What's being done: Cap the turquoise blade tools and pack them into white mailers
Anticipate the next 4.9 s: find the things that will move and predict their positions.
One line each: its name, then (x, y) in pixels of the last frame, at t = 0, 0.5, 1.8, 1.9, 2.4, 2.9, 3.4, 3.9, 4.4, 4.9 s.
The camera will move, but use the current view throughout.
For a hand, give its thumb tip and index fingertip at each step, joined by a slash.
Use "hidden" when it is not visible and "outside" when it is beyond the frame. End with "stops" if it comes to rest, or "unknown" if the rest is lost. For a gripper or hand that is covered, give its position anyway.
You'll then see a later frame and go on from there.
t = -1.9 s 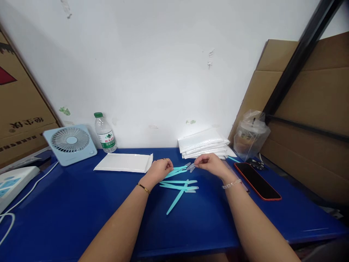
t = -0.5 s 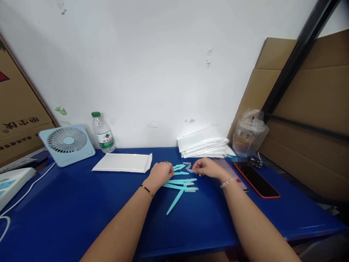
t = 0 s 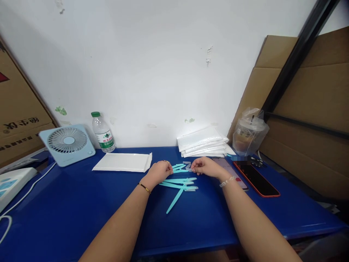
white padded mailer: (123, 162) (123, 162) (123, 162) (123, 162) (123, 162) (123, 162) (123, 162) (123, 162) (122, 162) (134, 166)
bunch of turquoise blade tools: (179, 184) (179, 184) (179, 184) (179, 184) (179, 184) (179, 184) (182, 181) (179, 176) (179, 166) (178, 165)
left hand: (171, 172)/(170, 173) (171, 171)/(171, 172) (171, 162)/(170, 166) (171, 162)/(170, 166) (172, 167)/(173, 166) (172, 169)/(172, 169) (175, 196)/(176, 176) (175, 181)/(176, 177) (150, 160)/(150, 150) (143, 183)/(154, 158)
right hand: (192, 171)/(192, 171) (191, 169)/(191, 169) (193, 156)/(194, 158) (193, 156)/(193, 159) (190, 162)/(187, 161) (188, 168)/(186, 168) (191, 193)/(181, 174) (185, 181)/(181, 175) (187, 172)/(188, 170) (186, 171)/(187, 169)

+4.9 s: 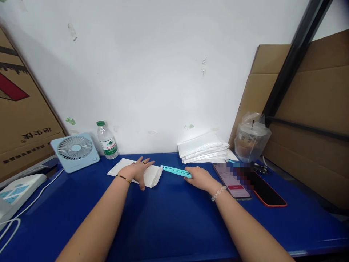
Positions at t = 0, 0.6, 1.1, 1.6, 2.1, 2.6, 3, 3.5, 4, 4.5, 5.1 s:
white padded mailer: (135, 172) (141, 173) (155, 163) (134, 178) (152, 236) (155, 246) (133, 236) (128, 149) (145, 158) stops
white padded mailer: (200, 142) (200, 142) (200, 142) (200, 142) (200, 142) (200, 142) (200, 142) (200, 142) (196, 145) (178, 148) (152, 192)
bunch of turquoise blade tools: (178, 172) (180, 172) (172, 155) hidden hidden hidden hidden hidden hidden hidden hidden
left hand: (144, 190)/(155, 164) (152, 180)/(159, 167) (166, 166)/(167, 151) (152, 175)/(158, 151) outside/(149, 255) outside (131, 258)/(131, 238) (127, 239)/(126, 222) (135, 233)/(136, 219) (152, 194)/(167, 190) (148, 169)/(156, 166)
right hand: (186, 178)/(187, 176) (192, 176)/(190, 172) (176, 149)/(172, 150) (165, 167)/(163, 164) outside/(173, 261) outside (157, 237)/(156, 240) (157, 147)/(157, 148) (199, 137)/(208, 132) (192, 150)/(192, 148) (193, 208)/(188, 197)

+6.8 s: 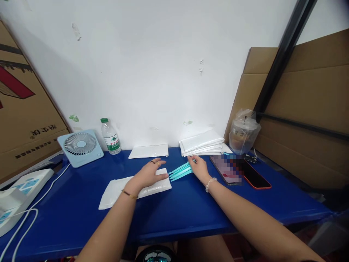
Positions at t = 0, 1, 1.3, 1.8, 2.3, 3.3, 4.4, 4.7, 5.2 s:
left hand: (167, 178)/(167, 163) (177, 163)/(178, 167) (176, 162)/(177, 166) (178, 167)/(177, 167) (176, 166)/(174, 167) (177, 164)/(177, 166) (176, 165)/(176, 166) (179, 169)/(179, 168) (182, 170)/(181, 164)
right hand: (188, 157)/(191, 164) (190, 162)/(188, 163) (190, 162)/(189, 163) (192, 164)/(194, 164) (194, 164)/(195, 165) (193, 163)/(194, 164) (197, 164)/(198, 164) (196, 170)/(196, 169) (197, 172)/(196, 170)

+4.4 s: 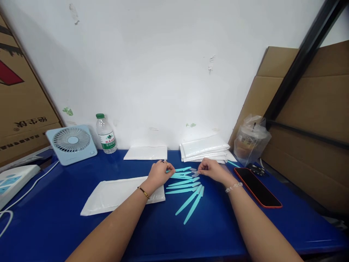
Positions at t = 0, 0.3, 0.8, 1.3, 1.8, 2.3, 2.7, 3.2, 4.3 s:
left hand: (175, 171)/(174, 172) (178, 177)/(178, 174) (181, 177)/(180, 170) (178, 175)/(177, 173) (183, 178)/(182, 175) (178, 179)/(180, 172) (184, 180)/(183, 177) (178, 181)/(180, 172) (179, 181)/(176, 182)
right hand: (198, 171)/(200, 172) (197, 179)/(197, 178) (198, 181)/(197, 179) (198, 172)/(199, 172) (196, 183)/(198, 182) (197, 179)/(198, 178) (195, 185)/(196, 183) (201, 190)/(200, 186) (199, 180)/(201, 180)

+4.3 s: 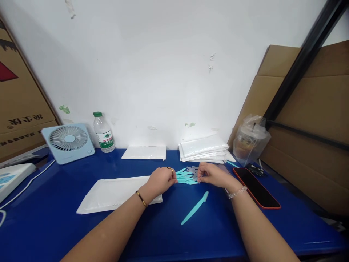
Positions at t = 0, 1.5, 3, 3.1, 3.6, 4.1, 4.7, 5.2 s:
turquoise blade tool: (195, 208) (180, 166) hidden hidden hidden hidden hidden hidden
left hand: (177, 181)/(174, 183) (173, 167)/(175, 169) (165, 163)/(164, 166) (169, 165)/(167, 169) (173, 168)/(170, 175) (175, 169)/(172, 177) (173, 173)/(171, 172) (172, 177)/(170, 179)
right hand: (198, 181)/(199, 180) (196, 163)/(198, 167) (200, 173)/(199, 174) (199, 169)/(197, 167) (196, 160)/(196, 160) (189, 166)/(188, 165) (197, 190)/(197, 188) (197, 172)/(196, 173)

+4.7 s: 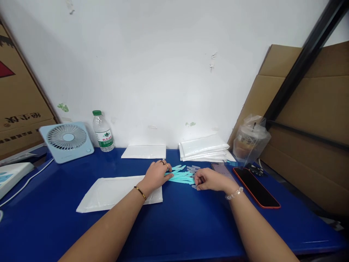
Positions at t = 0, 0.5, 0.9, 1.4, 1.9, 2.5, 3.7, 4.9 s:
clear plastic blade cap: hidden hidden hidden (170, 150) (170, 150) (179, 142) hidden hidden
left hand: (173, 173)/(172, 171) (172, 176)/(170, 179) (170, 177)/(169, 182) (170, 172)/(171, 176) (168, 172)/(169, 170) (176, 184)/(175, 184) (174, 174)/(172, 177) (173, 179)/(173, 179)
right hand: (198, 190)/(197, 187) (198, 172)/(196, 173) (198, 173)/(196, 173) (192, 174)/(192, 174) (175, 152)/(174, 150) (181, 149)/(179, 149) (195, 175)/(193, 175) (199, 175)/(198, 174)

